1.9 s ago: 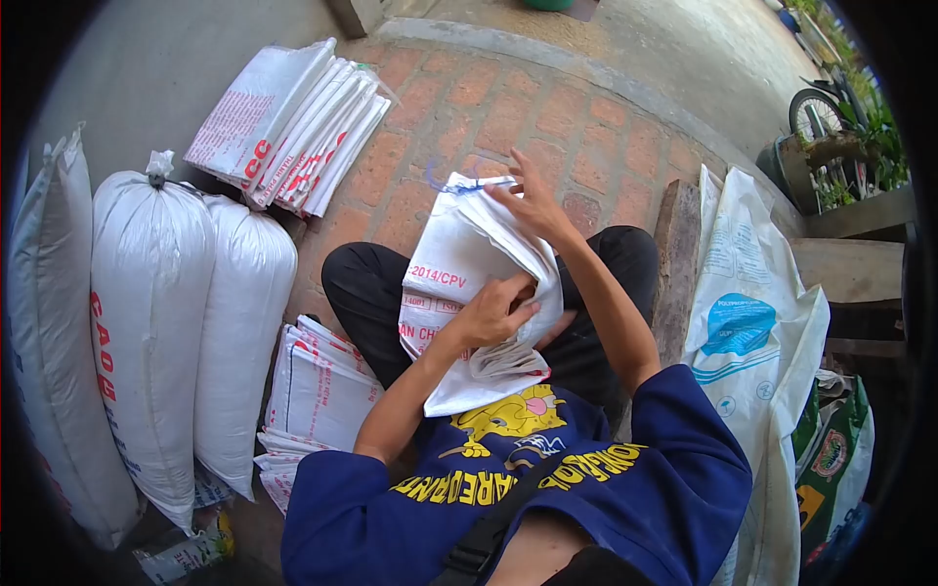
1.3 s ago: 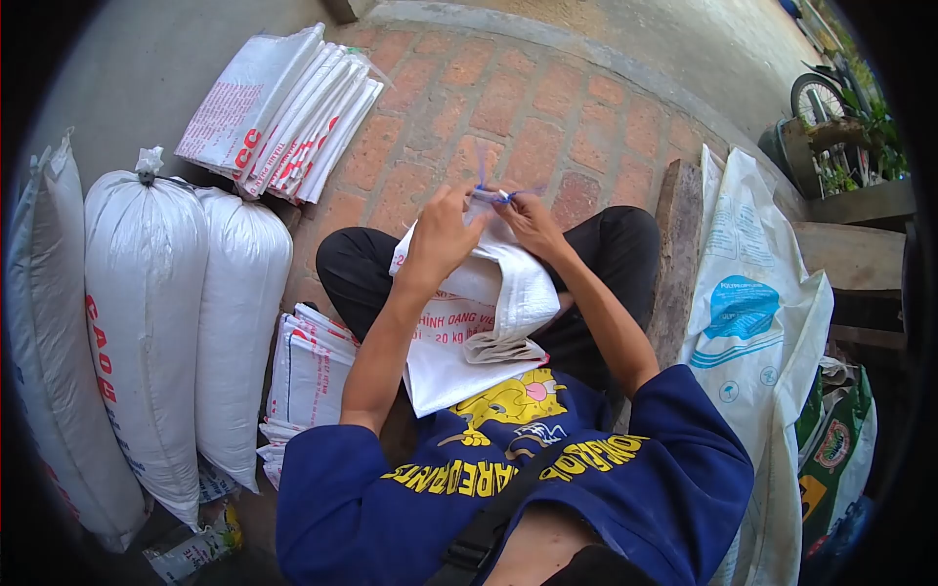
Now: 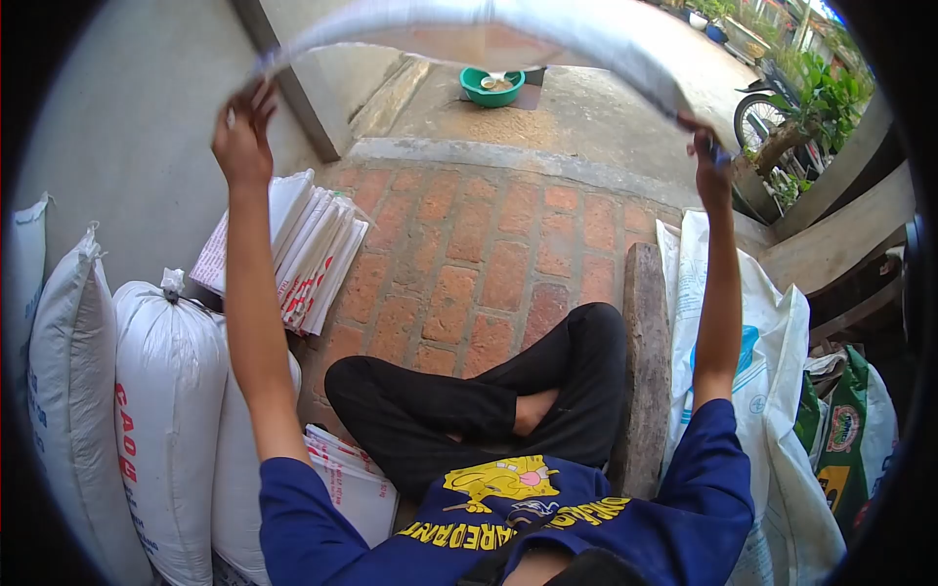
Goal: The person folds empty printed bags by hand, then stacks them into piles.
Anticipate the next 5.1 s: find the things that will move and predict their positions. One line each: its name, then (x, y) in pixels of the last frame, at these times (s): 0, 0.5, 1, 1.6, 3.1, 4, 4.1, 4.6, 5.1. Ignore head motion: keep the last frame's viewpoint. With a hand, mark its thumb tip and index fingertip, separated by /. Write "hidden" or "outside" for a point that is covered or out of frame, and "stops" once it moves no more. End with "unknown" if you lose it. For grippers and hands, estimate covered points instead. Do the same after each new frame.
white woven sack with red print: (476, 29) (501, 228) (491, 267) (523, 272) (552, 296) (531, 315) (533, 313) (534, 319) (526, 360)
left hand: (236, 98)/(245, 87) (318, 334)/(322, 327) (328, 327)/(317, 318) (501, 271)/(507, 258) (483, 362)/(480, 340) (464, 386)/(451, 364) (472, 393)/(456, 363) (446, 401)/(450, 371) (455, 424)/(463, 401)
right hand: (697, 131)/(685, 130) (700, 293)/(690, 307) (656, 335)/(657, 331) (622, 358)/(668, 311) (641, 357)/(640, 340) (607, 384)/(628, 340) (609, 410)/(615, 356) (630, 401)/(627, 385) (656, 413)/(660, 385)

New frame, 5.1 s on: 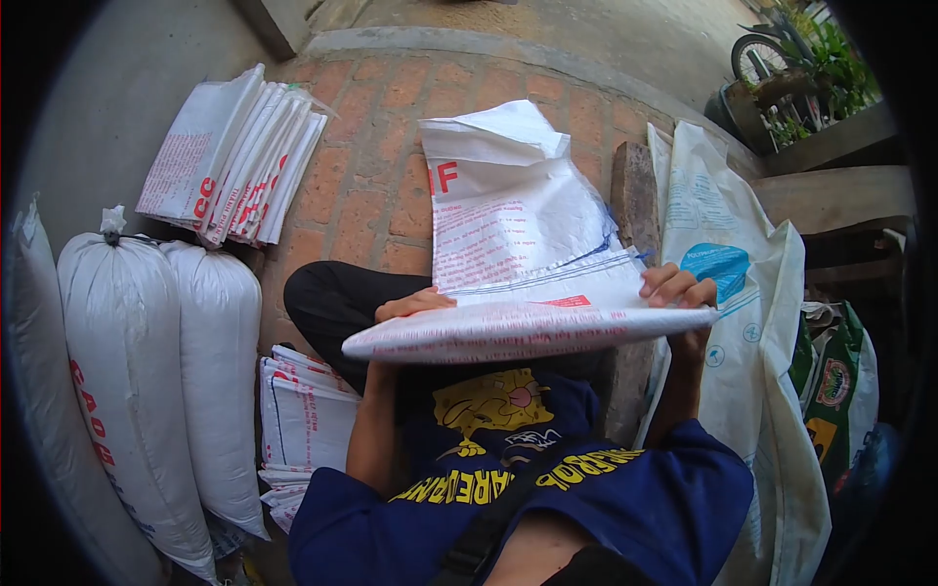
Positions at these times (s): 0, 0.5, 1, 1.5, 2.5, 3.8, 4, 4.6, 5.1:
white woven sack with red print: (520, 256) (508, 251) (503, 229) (505, 218) (538, 224) (529, 233) (520, 247) (497, 342) (448, 302)
left hand: (435, 334)/(442, 307) (433, 315)/(410, 285) (436, 284)/(425, 273) (447, 260)/(432, 259) (392, 155)/(393, 170) (348, 180)/(357, 182) (344, 198)/(368, 195) (348, 233)/(330, 219) (409, 360)/(402, 343)
right hand: (676, 332)/(679, 299) (602, 302)/(616, 260) (518, 314)/(492, 279) (494, 288)/(479, 262) (666, 295)/(670, 253) (637, 301)/(646, 267) (631, 314)/(670, 278) (639, 390)/(602, 365) (557, 305)/(561, 218)

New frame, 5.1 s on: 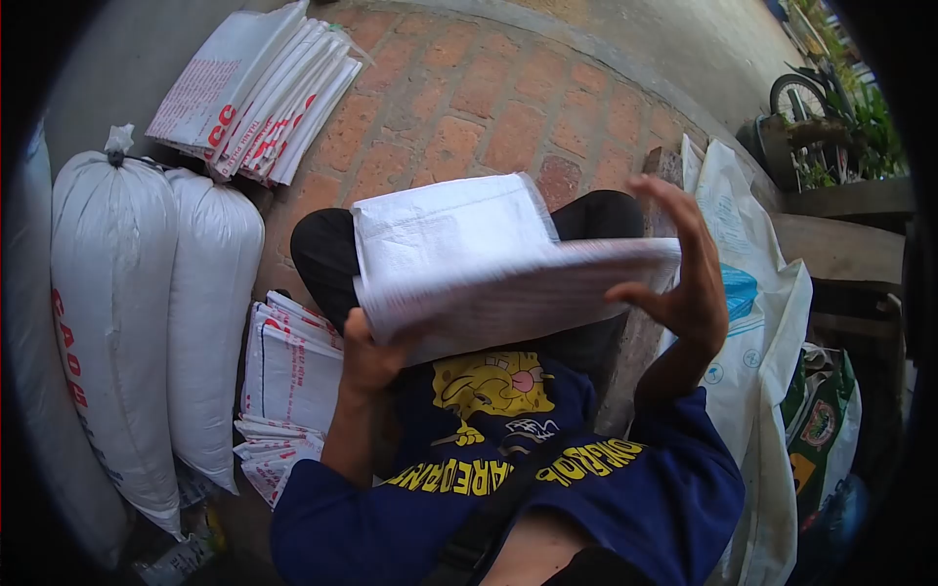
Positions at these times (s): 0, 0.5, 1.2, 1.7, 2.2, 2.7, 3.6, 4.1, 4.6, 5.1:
white woven sack with red print: (476, 271) (448, 263) (402, 30) (411, 70) stops
white woven sack with red print: (293, 369) (293, 369) (293, 369) (293, 369) (293, 369) (283, 400) (418, 320) (408, 302) (442, 284) (435, 289)
left hand: (425, 326)/(420, 307) (389, 280)/(347, 265) (357, 78)/(351, 72) (374, 91)/(384, 92) (448, 199)/(442, 197) (275, 345)/(260, 353) (495, 431)/(509, 403) (497, 253)/(462, 222) (395, 258)/(390, 213) (380, 197)/(373, 189)
right hand: (601, 293)/(629, 206) (535, 285)/(554, 251) (595, 183)/(607, 164) (575, 186)/(579, 179) (572, 193)/(589, 186) (553, 194)/(570, 180) (519, 157)/(446, 170) (519, 210)/(480, 207) (523, 222)/(513, 209) (510, 201)/(499, 179)

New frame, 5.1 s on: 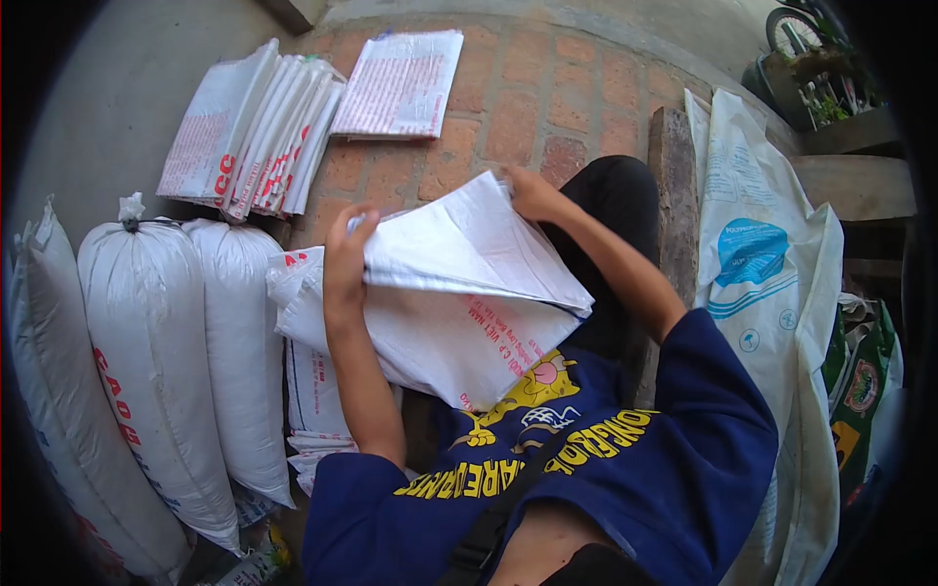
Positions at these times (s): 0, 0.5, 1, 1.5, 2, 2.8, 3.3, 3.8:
white woven sack with red print: (447, 293) outside outside (552, 71) (534, 136) (609, 173) (615, 190) (626, 195)

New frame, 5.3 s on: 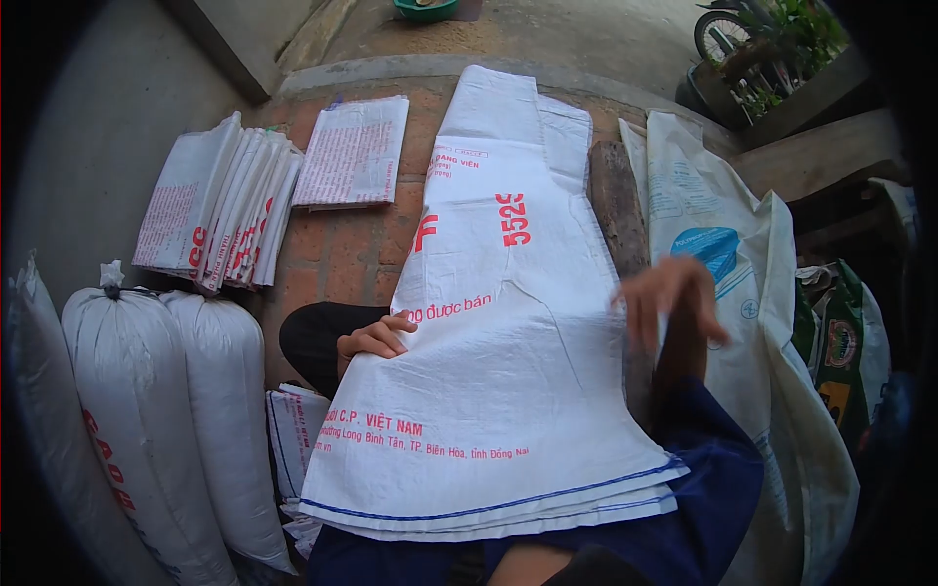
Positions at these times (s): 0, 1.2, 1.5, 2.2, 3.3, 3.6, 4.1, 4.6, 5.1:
white woven sack with red print: (498, 315) (466, 297) (449, 303) (429, 302) (439, 296) (436, 328) (473, 387) (460, 409) (495, 299)
left hand: (384, 392)/(393, 356) (339, 371)/(338, 333) (321, 340)/(339, 304) (299, 292)/(286, 261) (330, 361)/(325, 336) (325, 353)/(306, 323) (362, 453)/(374, 417) (329, 514)/(341, 499) (403, 369)/(390, 347)
right hand: (732, 340)/(659, 314) (598, 296)/(568, 269) (541, 343)/(535, 341) (507, 319)/(498, 334) (490, 355)/(531, 292) (546, 358)/(579, 270) (632, 392)/(636, 371) (576, 425)/(551, 402) (599, 345)/(598, 341)

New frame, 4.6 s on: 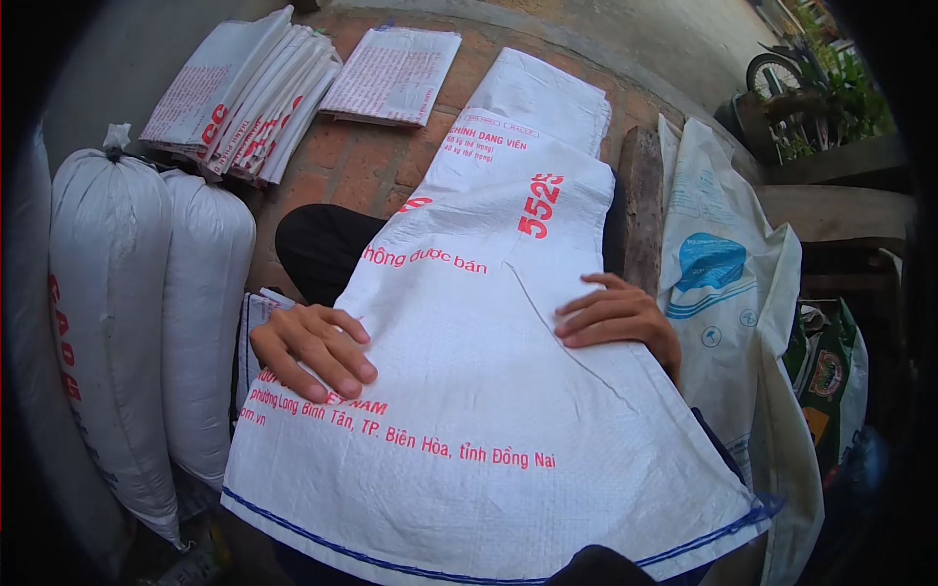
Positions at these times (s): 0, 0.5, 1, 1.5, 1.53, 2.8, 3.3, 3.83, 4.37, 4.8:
white woven sack with red print: (484, 315) (520, 229) (511, 225) (532, 242) (530, 240) (499, 211) (527, 251) (511, 215) (481, 129) (388, 33)
left hand: (300, 420)/(322, 400) (407, 281)/(397, 257) (378, 330)/(391, 300) (382, 323)/(419, 290) (386, 316)/(422, 290) (409, 287)/(418, 262) (414, 305)/(438, 281) (445, 234)/(413, 230) (415, 166)/(406, 168) (381, 71)/(377, 68)
right hand: (591, 367)/(571, 335) (611, 303)/(608, 301) (588, 367)/(614, 258) (703, 336)/(713, 317) (700, 330)/(714, 310) (594, 290)/(590, 250) (694, 323)/(682, 267) (581, 245)/(609, 215) (558, 127)/(551, 90) (519, 12)/outside

